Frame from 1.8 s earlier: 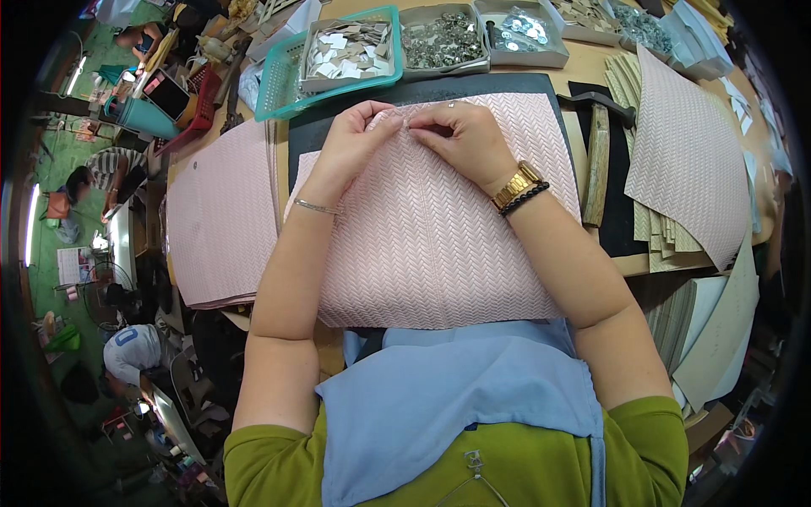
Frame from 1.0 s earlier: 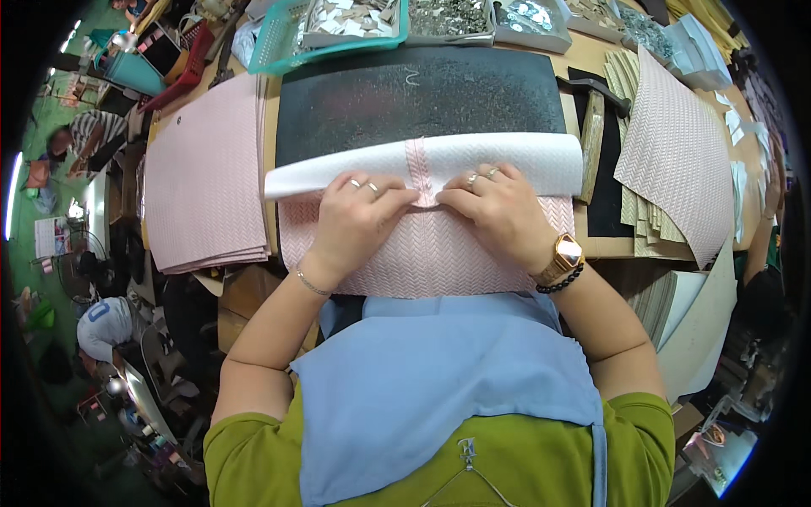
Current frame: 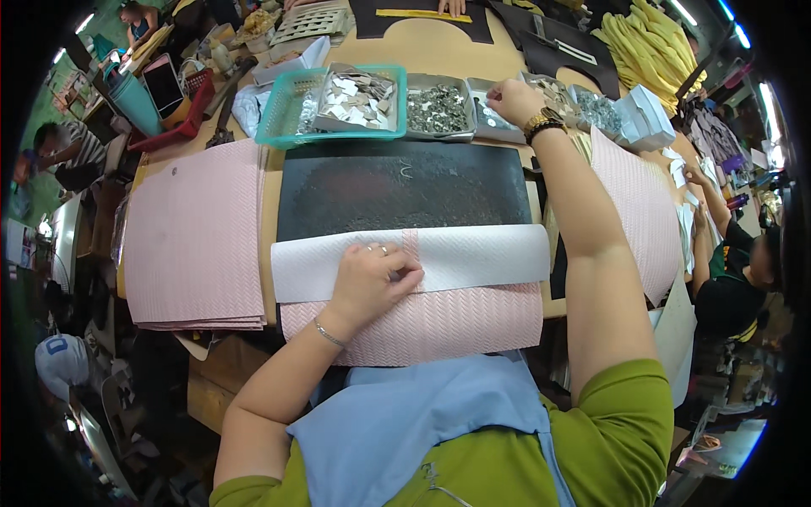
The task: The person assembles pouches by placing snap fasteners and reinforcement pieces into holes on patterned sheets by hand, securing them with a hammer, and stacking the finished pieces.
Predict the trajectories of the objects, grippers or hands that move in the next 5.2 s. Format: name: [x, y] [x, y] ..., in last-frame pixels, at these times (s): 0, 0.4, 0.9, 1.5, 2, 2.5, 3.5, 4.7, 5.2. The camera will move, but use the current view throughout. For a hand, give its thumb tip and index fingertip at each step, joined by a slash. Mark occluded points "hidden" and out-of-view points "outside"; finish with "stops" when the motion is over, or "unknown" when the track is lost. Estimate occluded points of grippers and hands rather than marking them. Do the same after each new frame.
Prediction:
pink woven-pattern sheet: [416, 294] [409, 296] [399, 300] [412, 299] [408, 307] [415, 293] [411, 297] [418, 291] [411, 296]
small white reinforcement piece: hidden hidden [395, 165] [415, 270] [416, 276] [416, 283] hidden [415, 271] [414, 272]
metal snap washer: hidden hidden hidden hidden hidden hidden hidden [515, 106] [457, 159]
left hand: [420, 275]/[411, 276] [421, 274]/[413, 275] [422, 285]/[415, 250] [407, 270]/[410, 249] [406, 273]/[406, 252] [407, 278]/[408, 273] [412, 276]/[408, 269] [418, 281]/[414, 258] [417, 285]/[412, 259]
right hand: [488, 96]/[491, 93] [385, 107]/[382, 98] [404, 166]/[401, 158] [427, 268]/[426, 261] [424, 269]/[426, 260] [452, 202]/[456, 195] [484, 123]/[484, 118] [512, 109]/[512, 102] [463, 165]/[459, 160]

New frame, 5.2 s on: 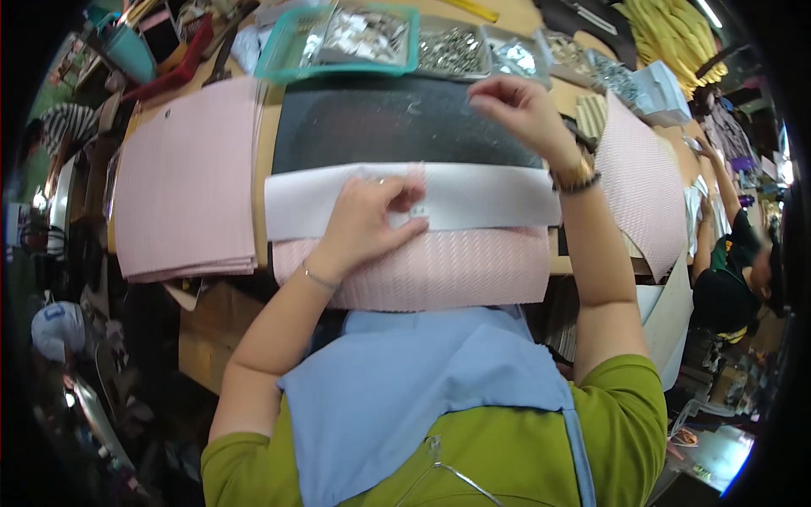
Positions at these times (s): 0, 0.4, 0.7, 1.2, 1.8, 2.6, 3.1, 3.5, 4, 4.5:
pink woven-pattern sheet: [413, 236] [411, 244] [407, 243] [416, 240] [416, 238] [407, 240] [404, 248] [409, 243] [411, 203] [408, 206]
wooden-handled hammer: [564, 160] [564, 160] [564, 160] [580, 167] [497, 229] [476, 225] [474, 209] [543, 190] [576, 167] [576, 167]
metal snap washer: [470, 96] [417, 199] [425, 210] [424, 206] [424, 205] [420, 207] [419, 209] [423, 207] hidden hidden
left hand: [420, 225]/[417, 197] [423, 223]/[418, 191] [418, 218]/[415, 205] [420, 214]/[420, 204] [411, 212]/[412, 204] [417, 220]/[414, 199] [425, 236]/[403, 151] [417, 235]/[419, 174] [304, 129]/[289, 121] [295, 184]/[286, 175]
right hand: [477, 103]/[472, 98] [426, 208]/[425, 201] [509, 150]/[509, 147] [569, 166]/[575, 152] [500, 269]/[510, 215] [491, 262]/[481, 210] [502, 245]/[466, 197] [536, 222]/[546, 177] [556, 198]/[565, 172] [549, 213]/[545, 202]

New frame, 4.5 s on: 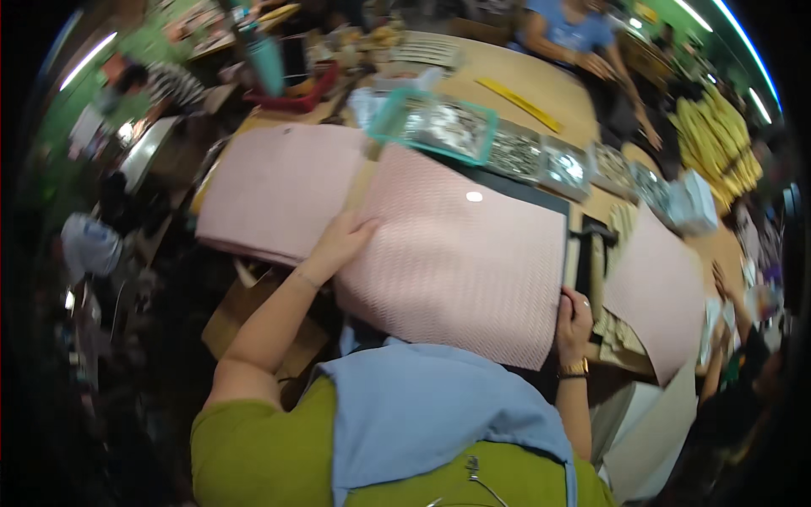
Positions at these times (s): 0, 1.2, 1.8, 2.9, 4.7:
pink woven-pattern sheet: [454, 260] [299, 183] stops
pink woven-pattern sheet: [659, 289] [662, 289] [590, 269] [475, 257] [475, 257]
metal snap fastener: [474, 196] [295, 131] stops
left hand: [376, 223]/[371, 215] [275, 158]/[247, 152] [453, 217]/[464, 224] [508, 155]/[512, 153] [496, 237]/[500, 233]
right hand: [567, 299]/[566, 290] [618, 286]/[642, 273] [561, 267]/[558, 260] [514, 245]/[518, 234] [507, 250]/[509, 234]

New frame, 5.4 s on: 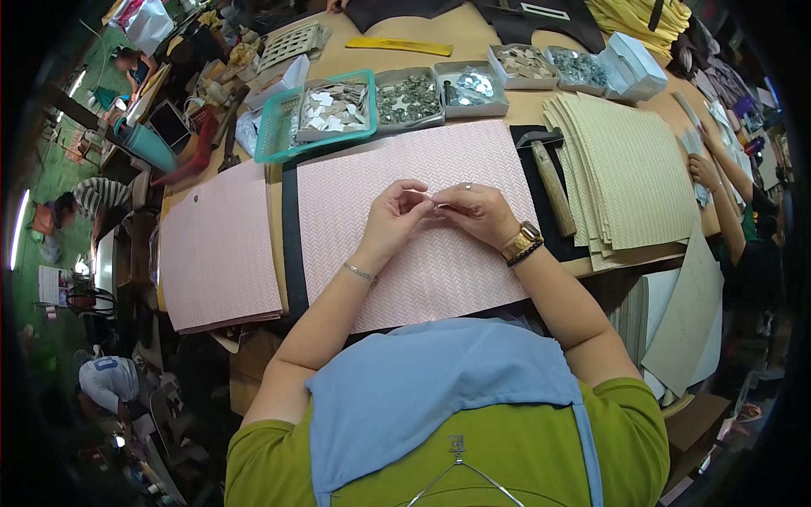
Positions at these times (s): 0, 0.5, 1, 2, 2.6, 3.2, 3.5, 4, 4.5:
pink woven-pattern sheet: [412, 231] [412, 231] [417, 227] [414, 228] [425, 253] [423, 260] stops
metal snap fastener: [430, 198] [415, 149] [409, 141] [398, 140] hidden hidden hidden hidden hidden
left hand: [429, 203]/[426, 188] [393, 160]/[386, 136] [394, 150]/[390, 136] [393, 142]/[393, 139] [419, 258]/[421, 248] [427, 249]/[423, 240] [390, 150]/[384, 142] [333, 100]/[323, 101] [418, 242]/[419, 236]
right hand: [441, 212]/[436, 197] [415, 153]/[418, 146] [412, 146]/[413, 138] [404, 155]/[403, 148] [430, 250]/[436, 245] [438, 257]/[436, 249] [442, 254]/[439, 246] [438, 255]/[437, 248] [437, 245]/[436, 233]

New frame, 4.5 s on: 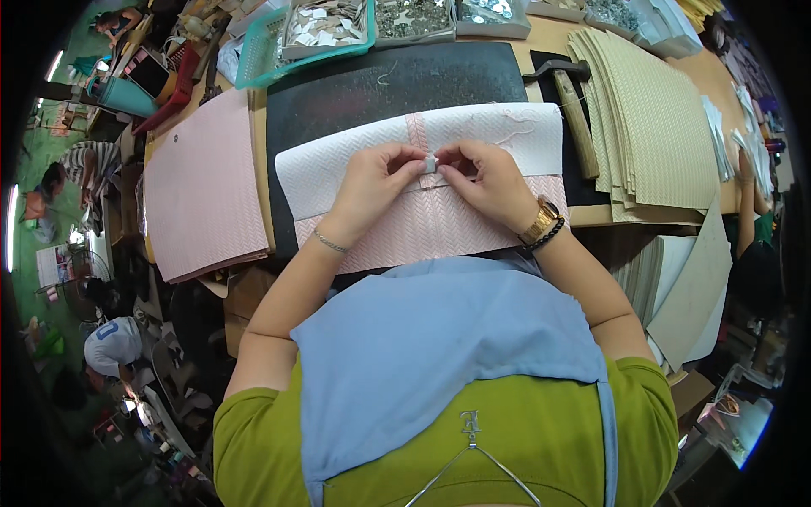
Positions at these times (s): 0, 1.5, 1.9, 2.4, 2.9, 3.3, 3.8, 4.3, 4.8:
wooden-handled hammer: [573, 114] [573, 114] [573, 114] [573, 114] [573, 114] [573, 114] [573, 114] [583, 104] [499, 188]
metal snap washer: hidden hidden hidden hidden [499, 9] [428, 149] [426, 167] stops
left hand: [422, 168]/[423, 161] [424, 177]/[425, 169] [431, 173]/[429, 168] [431, 170]/[428, 166] [431, 172]/[426, 169] [433, 185]/[424, 134] [424, 182]/[426, 153] [427, 178]/[428, 166] [422, 177]/[421, 168]
right hand: [444, 172]/[443, 159] [439, 164]/[441, 151] [483, 9]/[481, 4] [481, 17]/[481, 7] [497, 10]/[497, 7] [440, 148]/[433, 142] [468, 112]/[463, 103] [582, 120]/[597, 101] [519, 232]/[516, 179]

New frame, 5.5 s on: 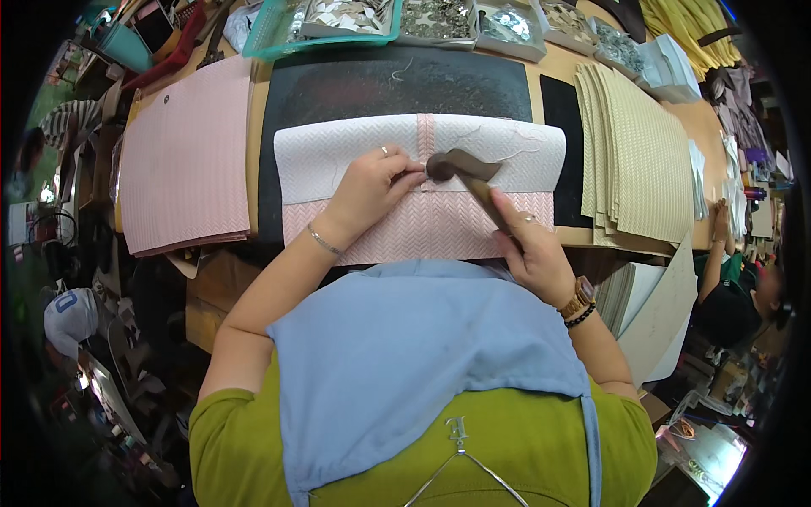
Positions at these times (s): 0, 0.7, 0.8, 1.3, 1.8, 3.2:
pink woven-pattern sheet: [418, 190] [417, 194] [419, 191] [421, 185] [415, 176] [195, 160]
wooden-handled hammer: [484, 195] [482, 186] [476, 194] [591, 136] [565, 99] [565, 99]
left hand: [420, 179]/[419, 168] [432, 199]/[404, 114] [433, 201]/[412, 115] [317, 159]/[330, 114] [301, 100]/[304, 88] [136, 175]/[127, 174]
right hand: [499, 235]/[499, 185] [508, 226]/[486, 175] [498, 231]/[489, 183] [594, 157]/[609, 133] [522, 95]/[526, 86] [229, 142]/[255, 105]

